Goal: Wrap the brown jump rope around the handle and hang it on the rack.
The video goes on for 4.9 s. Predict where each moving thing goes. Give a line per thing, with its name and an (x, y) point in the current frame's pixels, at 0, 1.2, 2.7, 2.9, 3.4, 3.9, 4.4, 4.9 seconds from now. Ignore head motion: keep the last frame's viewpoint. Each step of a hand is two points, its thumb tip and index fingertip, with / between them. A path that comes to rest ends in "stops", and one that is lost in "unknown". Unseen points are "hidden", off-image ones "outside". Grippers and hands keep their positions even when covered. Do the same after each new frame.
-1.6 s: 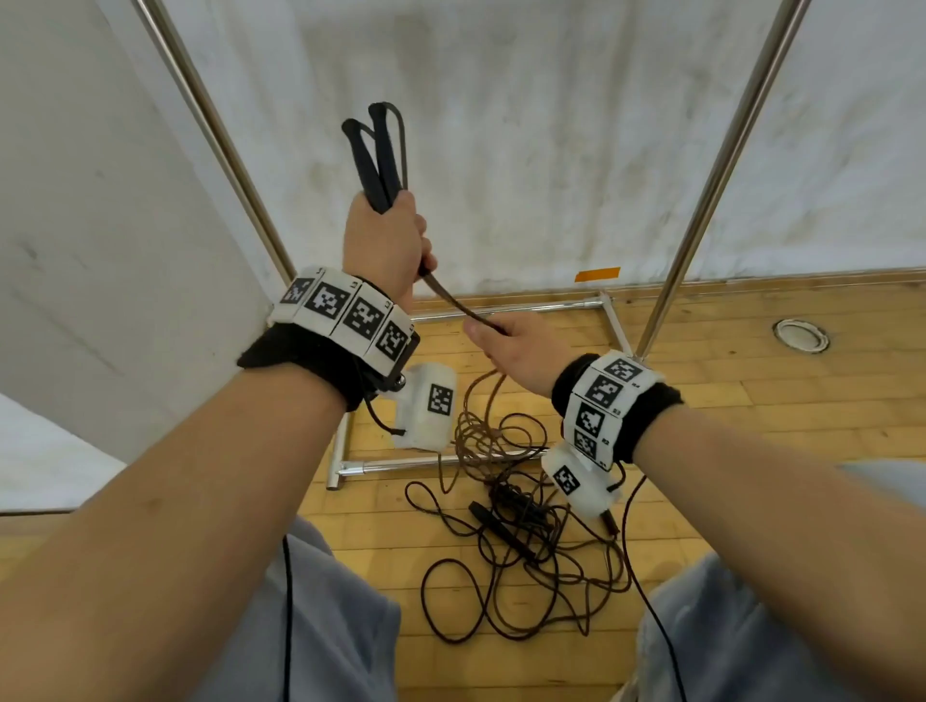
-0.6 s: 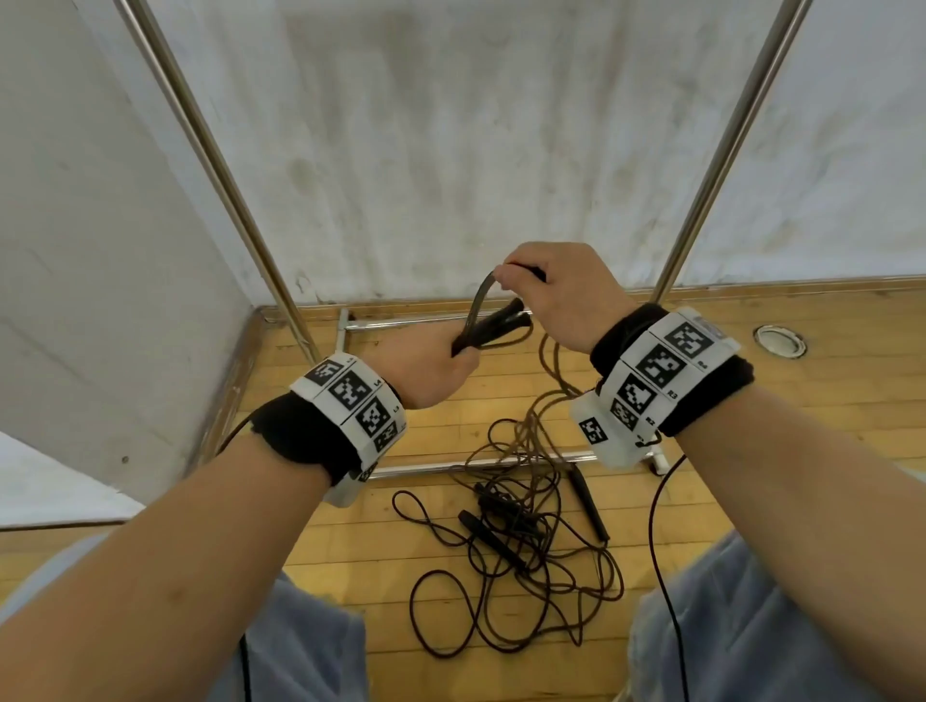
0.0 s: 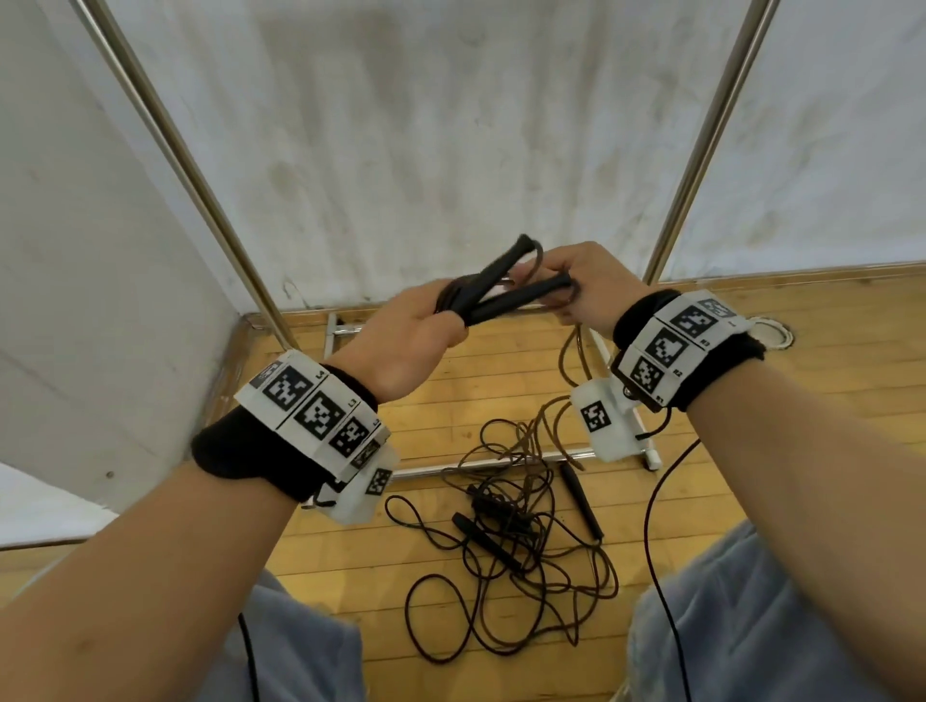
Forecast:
brown jump rope with black handles: (470, 300) (410, 285) (474, 357) (475, 349) (445, 297) (424, 288) (432, 297) (442, 325)
left hand: (469, 328)/(485, 321) (422, 287)/(400, 289) (453, 370)/(468, 348) (463, 368)/(467, 354) (455, 309)/(431, 304) (433, 291)/(416, 288) (433, 304)/(414, 302) (434, 331)/(427, 324)
right hand: (516, 276)/(505, 290) (429, 337)/(451, 379) (496, 287)/(511, 312) (512, 269)/(504, 278) (465, 311)/(457, 340) (457, 326)/(462, 366) (465, 312)/(491, 352) (486, 315)/(502, 352)

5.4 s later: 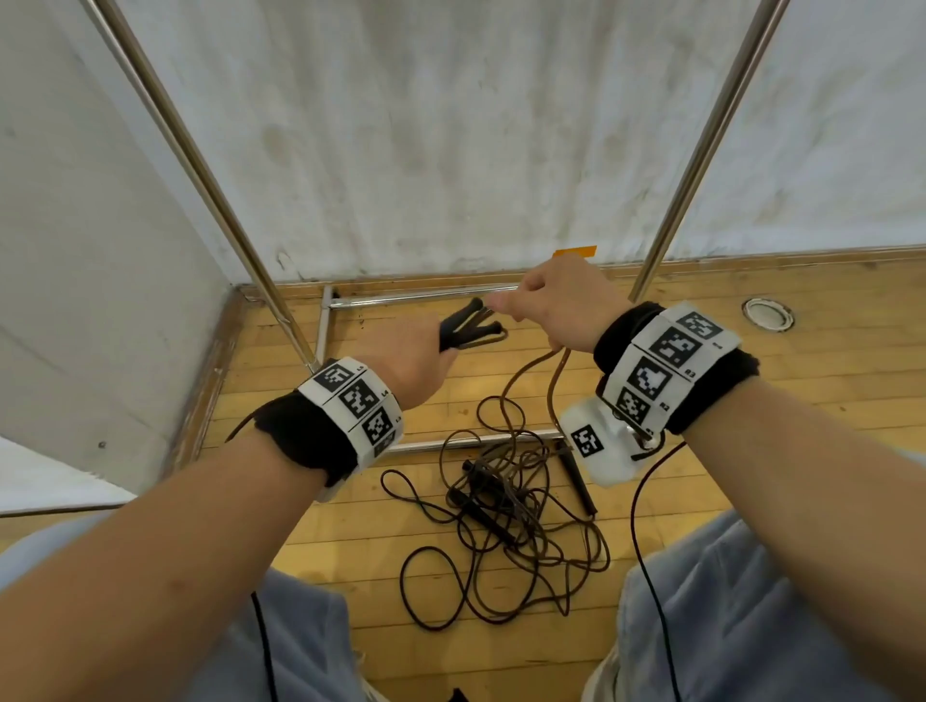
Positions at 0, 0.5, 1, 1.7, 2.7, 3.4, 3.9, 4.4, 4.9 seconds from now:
brown jump rope with black handles: (457, 331) (486, 340) (434, 251) (474, 256) (425, 297) (489, 349) (454, 267) (439, 253) (435, 235)
left hand: (459, 342)/(445, 337) (489, 345)/(476, 353) (430, 243)/(417, 256) (467, 245)/(461, 260) (426, 303)/(413, 294) (499, 362)/(473, 362) (471, 273)/(456, 293) (433, 249)/(437, 251) (439, 232)/(428, 238)
right hand: (486, 292)/(527, 321) (512, 262)/(535, 303) (457, 279)/(479, 338) (475, 300)/(464, 321) (460, 307)/(491, 350) (504, 244)/(526, 281) (474, 266)/(500, 325) (447, 309)/(459, 364) (463, 300)/(457, 331)

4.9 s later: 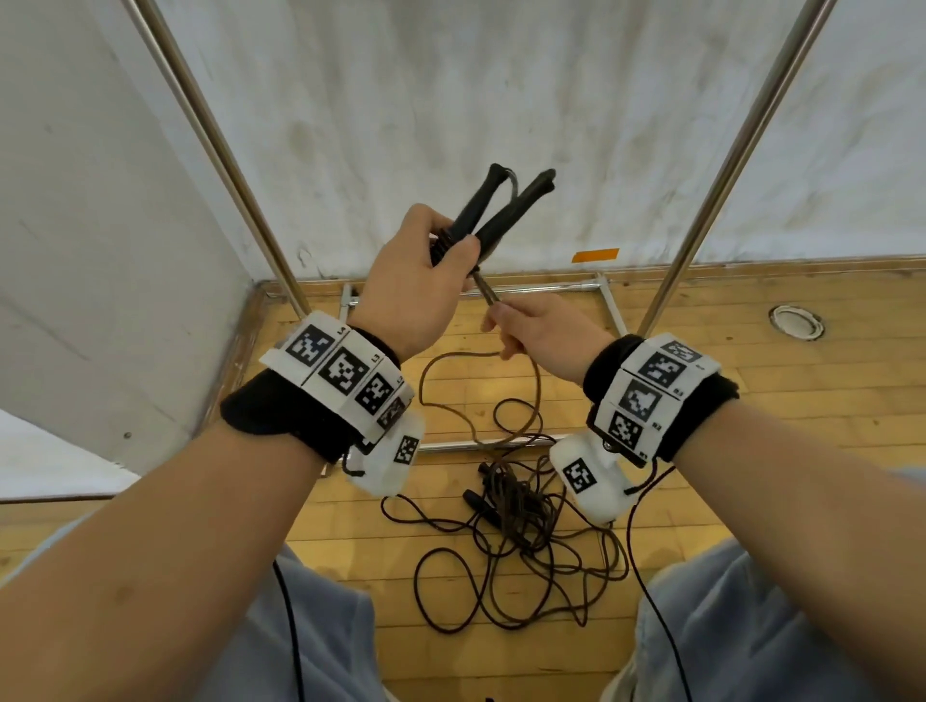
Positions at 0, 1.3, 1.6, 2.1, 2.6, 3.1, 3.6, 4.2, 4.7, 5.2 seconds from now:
brown jump rope with black handles: (464, 236) (513, 315) (524, 338) (502, 270) (483, 254) (453, 215) (433, 227) (498, 322) (521, 350) (502, 283)
left hand: (469, 233)/(458, 239) (522, 334)/(499, 320) (544, 355)/(514, 344) (529, 285)/(497, 288) (507, 255)/(490, 259) (473, 219)/(465, 216) (445, 228)/(434, 211) (501, 340)/(489, 325) (529, 365)/(508, 357) (528, 298)/(506, 297)
right hand: (489, 302)/(483, 334) (531, 233)/(545, 276) (514, 249)/(567, 283) (515, 275)/(526, 301) (500, 299)/(516, 333) (495, 284)/(491, 310) (502, 280)/(536, 330) (530, 274)/(543, 313) (542, 283)/(598, 307) (519, 292)/(533, 331)

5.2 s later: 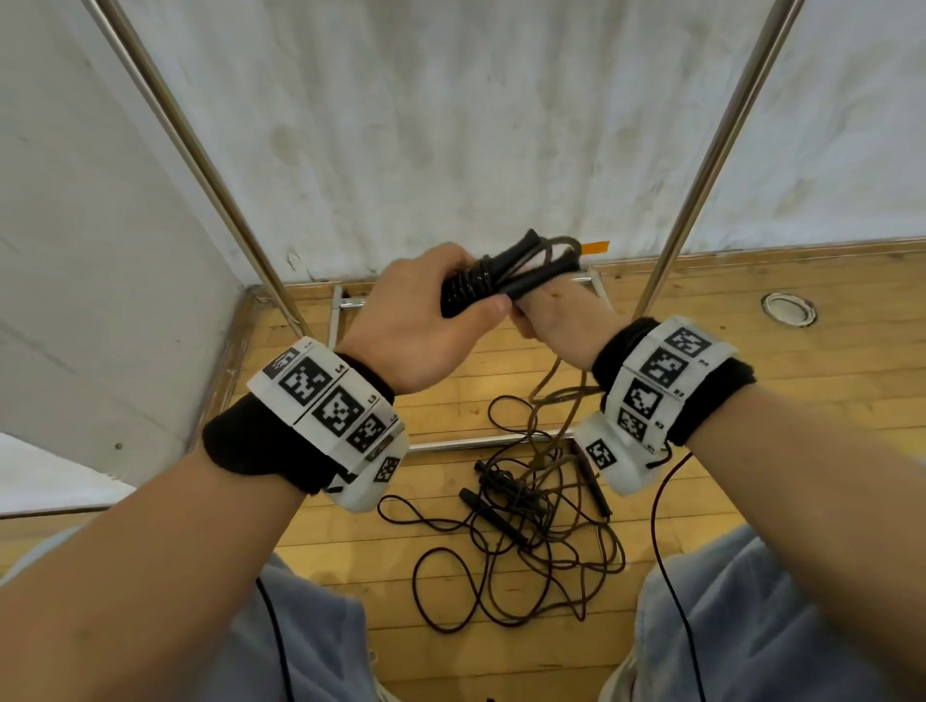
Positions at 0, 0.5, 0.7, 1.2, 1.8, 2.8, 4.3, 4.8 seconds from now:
brown jump rope with black handles: (482, 281) (455, 246) (481, 253) (429, 228) (434, 266) (511, 331) (459, 282) (429, 241)
left hand: (508, 296)/(486, 295) (478, 242)/(468, 246) (500, 255)/(494, 263) (446, 226)/(439, 228) (445, 279)/(417, 256) (524, 340)/(499, 335) (475, 246)/(472, 266) (458, 242)/(444, 235)
right hand: (501, 290)/(516, 329) (484, 286)/(486, 295) (505, 282)/(496, 300) (482, 276)/(479, 291) (481, 272)/(526, 319) (503, 256)/(536, 286) (458, 333)/(466, 275) (487, 282)/(492, 311)

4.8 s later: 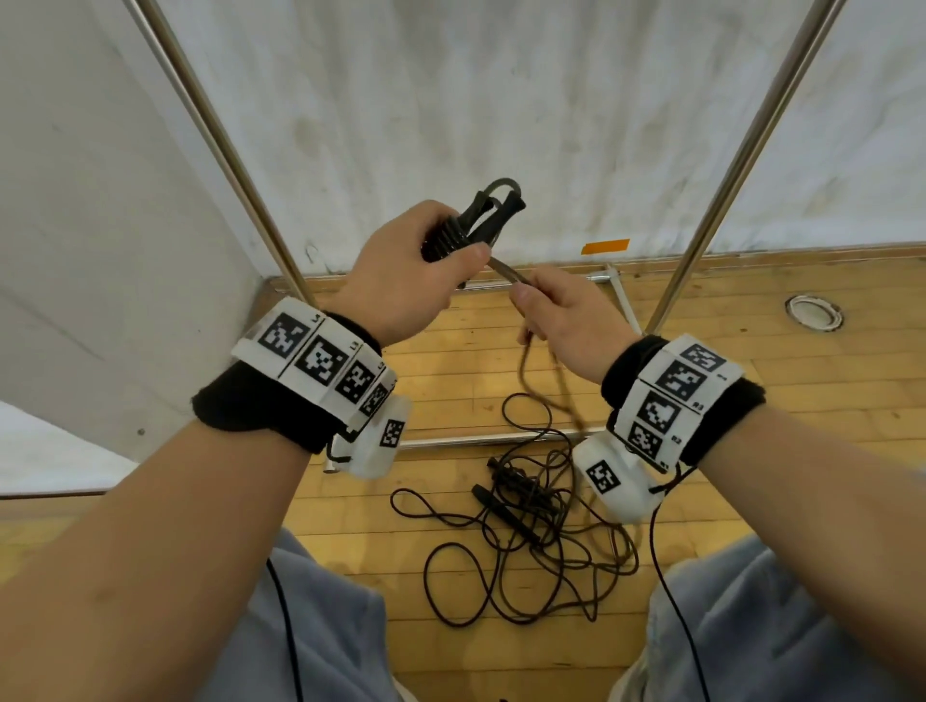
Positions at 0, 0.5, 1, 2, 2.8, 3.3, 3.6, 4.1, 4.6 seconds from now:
brown jump rope with black handles: (456, 237) (446, 263) (512, 311) (498, 273) (499, 288) (462, 272) (469, 282) (530, 342) (532, 316)
left hand: (485, 239)/(471, 231) (462, 273)/(439, 249) (509, 325)/(501, 303) (531, 282)/(515, 262) (522, 256)/(521, 268) (482, 277)/(465, 252) (480, 291)/(462, 273) (552, 359)/(524, 342) (564, 329)/(548, 305)
right hand: (512, 280)/(517, 309) (512, 297)/(528, 330) (538, 276)/(559, 306) (519, 272)/(553, 335) (507, 300)/(498, 331) (512, 287)/(544, 330) (516, 310)/(548, 342) (529, 273)/(557, 309) (537, 253)/(578, 310)

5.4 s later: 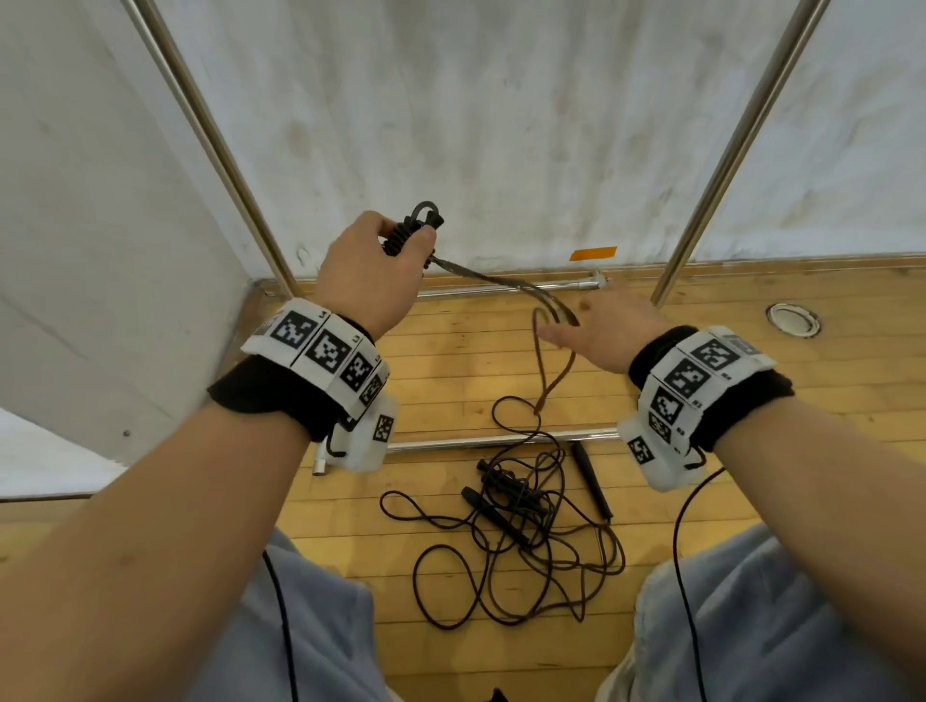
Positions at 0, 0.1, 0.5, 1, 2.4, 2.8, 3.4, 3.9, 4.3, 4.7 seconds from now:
brown jump rope with black handles: (409, 236) (414, 245) (484, 303) (460, 261) (492, 284) (480, 290) (471, 310) (525, 352) (518, 305) (444, 234)
left hand: (426, 217)/(407, 233) (431, 223)/(412, 246) (505, 247)/(496, 276) (488, 259)/(465, 243) (492, 296)/(492, 255) (490, 294)/(480, 287) (474, 317)/(465, 303) (563, 376)/(502, 364) (557, 312)/(531, 303) (468, 212)/(441, 264)
right hand: (535, 331)/(578, 337) (528, 336)/(581, 283) (499, 297)/(485, 306) (491, 283)/(489, 315) (522, 279)/(516, 318) (517, 293)/(519, 335) (512, 311)/(524, 331) (524, 278)/(541, 318) (523, 254)/(527, 293) (486, 297)/(488, 338)

